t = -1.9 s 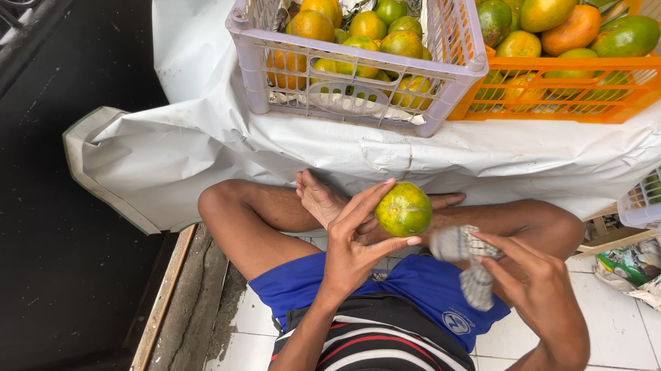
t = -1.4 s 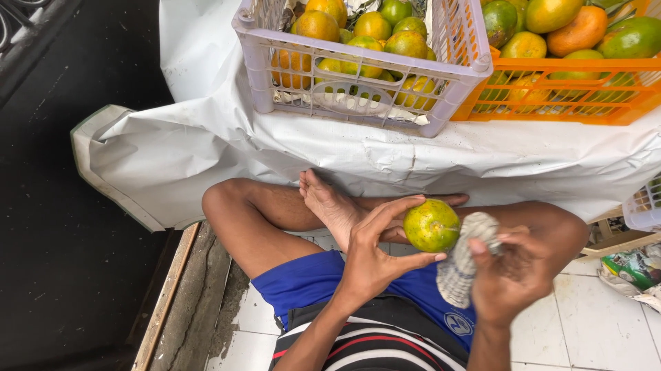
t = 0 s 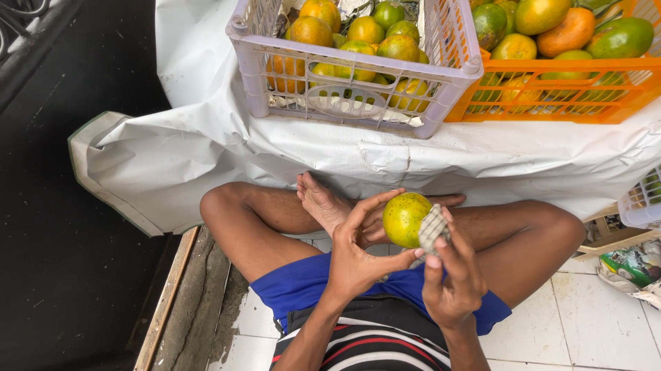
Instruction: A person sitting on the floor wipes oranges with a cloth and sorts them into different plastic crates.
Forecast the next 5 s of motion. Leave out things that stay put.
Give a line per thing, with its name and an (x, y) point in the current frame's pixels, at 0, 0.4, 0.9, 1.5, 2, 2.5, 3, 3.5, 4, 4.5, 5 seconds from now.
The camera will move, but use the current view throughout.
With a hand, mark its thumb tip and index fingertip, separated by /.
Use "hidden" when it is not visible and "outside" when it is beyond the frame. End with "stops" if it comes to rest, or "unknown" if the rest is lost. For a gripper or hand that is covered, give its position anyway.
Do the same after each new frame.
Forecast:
green-yellow orange: (409, 220) (414, 224) (430, 231) (419, 229) (411, 235) (415, 236) (408, 239) (412, 246) (406, 234) stops
checkered cloth: (433, 230) (433, 238) (445, 233) (441, 235) (437, 238) (436, 237) (424, 233) (422, 237) (424, 228) (422, 239) (429, 238)
left hand: (418, 258)/(397, 187) (424, 259)/(407, 194) (435, 266)/(425, 200) (423, 267)/(414, 201) (415, 270)/(402, 205) (420, 272)/(409, 208) (413, 269)/(399, 210) (416, 277)/(407, 220) (413, 266)/(400, 209) stops
right hand: (430, 252)/(439, 236) (447, 237)/(441, 201) (465, 236)/(448, 199) (447, 246)/(448, 212) (443, 246)/(440, 208) (446, 242)/(434, 208) (422, 249)/(420, 212) (417, 256)/(417, 220) (425, 249)/(420, 217) (426, 248)/(421, 212) (429, 249)/(425, 215)

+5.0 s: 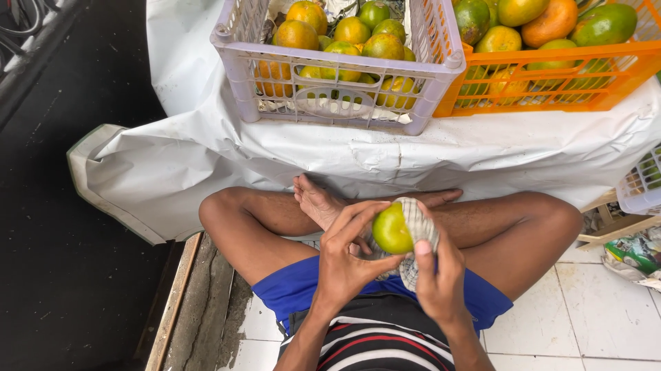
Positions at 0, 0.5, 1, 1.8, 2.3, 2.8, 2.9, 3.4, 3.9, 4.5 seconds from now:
green-yellow orange: (396, 228) (390, 225) (397, 234) (405, 247) (401, 241) (397, 236) (397, 236) (399, 239) (401, 241) (391, 226)
checkered cloth: (419, 233) (413, 227) (413, 240) (423, 219) (423, 226) (414, 226) (412, 229) (416, 225) (416, 233) (420, 231)
left hand: (404, 259)/(389, 203) (400, 255)/(383, 200) (404, 265)/(391, 206) (409, 274)/(402, 218) (414, 275)/(404, 214) (404, 268)/(394, 211) (408, 274)/(403, 221) (412, 272)/(402, 216) (405, 268)/(400, 220) (405, 259)/(387, 205)
right hand: (419, 243)/(415, 210) (413, 244)/(414, 216) (422, 248)/(422, 211) (415, 255)/(416, 227) (406, 256)/(413, 231) (407, 257)/(412, 226) (402, 258)/(401, 225) (408, 258)/(415, 227) (409, 254)/(413, 206) (400, 254)/(409, 227)

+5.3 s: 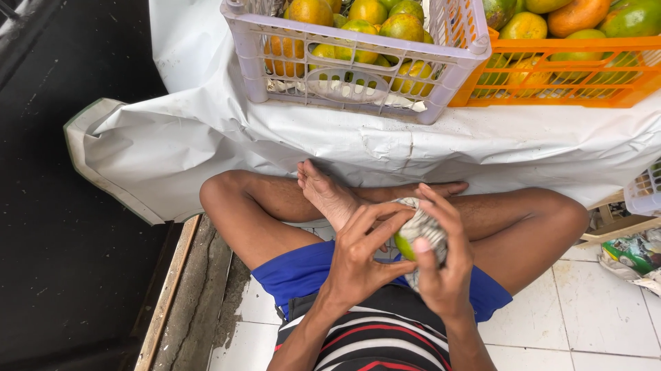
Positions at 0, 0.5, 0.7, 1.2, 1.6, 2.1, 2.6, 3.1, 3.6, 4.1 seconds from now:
green-yellow orange: (413, 239) (416, 242) (408, 225) (414, 238) (429, 248) (429, 253) (418, 239) (408, 224) (410, 226) (406, 218)
checkered cloth: (423, 231) (425, 229) (429, 237) (434, 250) (423, 256) (422, 230) (425, 225) (427, 235) (429, 234) (432, 244)
left hand: (422, 265)/(413, 213) (421, 268)/(416, 217) (418, 260)/(405, 203) (418, 271)/(413, 212) (420, 274)/(423, 222) (413, 272)/(417, 221) (416, 268)/(415, 213) (412, 263)/(405, 201) (411, 261)/(408, 200) (418, 258)/(398, 190)
right hand: (417, 240)/(418, 205) (413, 245)/(418, 210) (424, 248)/(435, 202) (449, 233)/(426, 200) (428, 240)/(425, 209) (406, 251)/(420, 214) (405, 254)/(415, 219) (421, 253)/(439, 220) (430, 244)/(440, 205) (437, 248)/(439, 217)

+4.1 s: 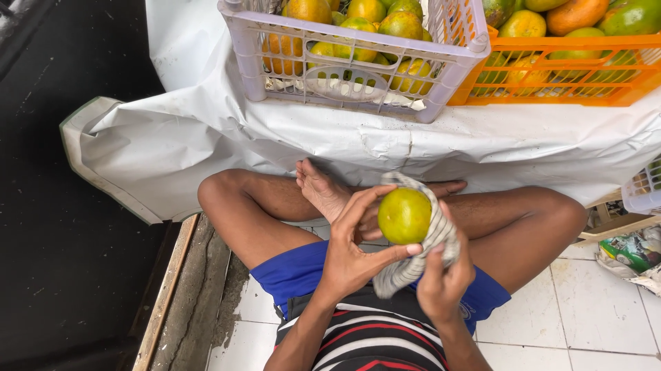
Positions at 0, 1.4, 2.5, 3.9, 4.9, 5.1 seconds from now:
green-yellow orange: (405, 216) (417, 231) (400, 222) (411, 239) (409, 241) (411, 228)
checkered cloth: (431, 242) (423, 221) (450, 212) (433, 223) (425, 229) (437, 228)
left hand: (417, 257)/(397, 188) (414, 264)/(404, 197) (405, 263)/(393, 195) (413, 273)/(407, 212) (409, 278)/(409, 208) (414, 275)/(404, 199)
right hand: (436, 246)/(438, 215) (432, 250)/(433, 203) (456, 203)/(462, 205) (445, 229)/(418, 200) (422, 252)/(420, 217) (442, 243)/(440, 201)

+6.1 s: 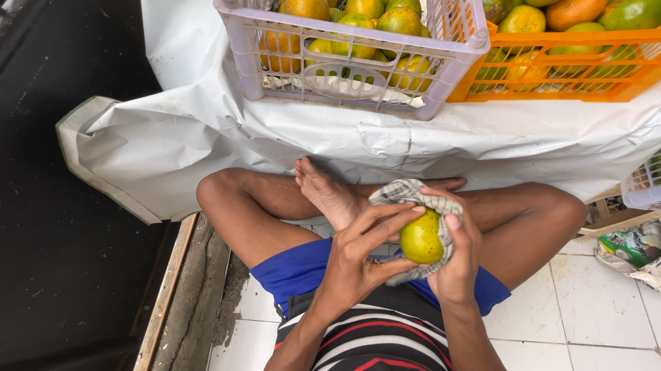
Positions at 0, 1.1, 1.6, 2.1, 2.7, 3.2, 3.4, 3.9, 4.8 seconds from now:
green-yellow orange: (422, 236) (407, 224) (408, 228) (405, 229) (408, 234) (402, 223) (409, 240) (408, 228) (403, 218)
checkered cloth: (429, 205) (416, 217) (419, 221) (415, 224) (413, 232) (412, 223) (417, 217) (417, 223) (425, 223)
left hand: (422, 269)/(418, 210) (406, 250)/(405, 205) (405, 257)/(408, 213) (402, 262)/(403, 214) (407, 268)/(407, 209) (399, 257)/(399, 204) (406, 265)/(404, 215) (410, 261)/(408, 212) (405, 256)/(394, 191)
right hand: (447, 225)/(427, 194) (402, 230)/(415, 201) (389, 245)/(412, 204) (389, 249)/(408, 203) (409, 250)/(408, 220) (398, 246)/(410, 215) (415, 229)/(405, 199) (403, 231)/(411, 204) (419, 238)/(426, 202)

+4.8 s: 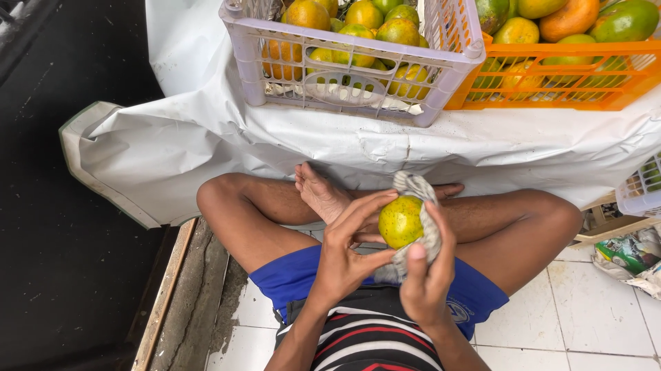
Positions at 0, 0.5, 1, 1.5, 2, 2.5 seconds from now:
green-yellow orange: (404, 222) (401, 219) (414, 243) (417, 243) (418, 235) (422, 233)
checkered cloth: (426, 227) (410, 258) (442, 231) (436, 229) (433, 232) (417, 271)
left hand: (405, 259)/(395, 195) (407, 259)/(390, 192) (414, 279)/(411, 206) (415, 277)/(411, 211) (418, 267)/(412, 211) (414, 267)/(412, 216)
right hand: (420, 241)/(426, 205) (433, 230)/(419, 188) (443, 247)/(422, 208) (430, 241)/(417, 211) (421, 240)/(416, 213) (441, 208)/(412, 199)

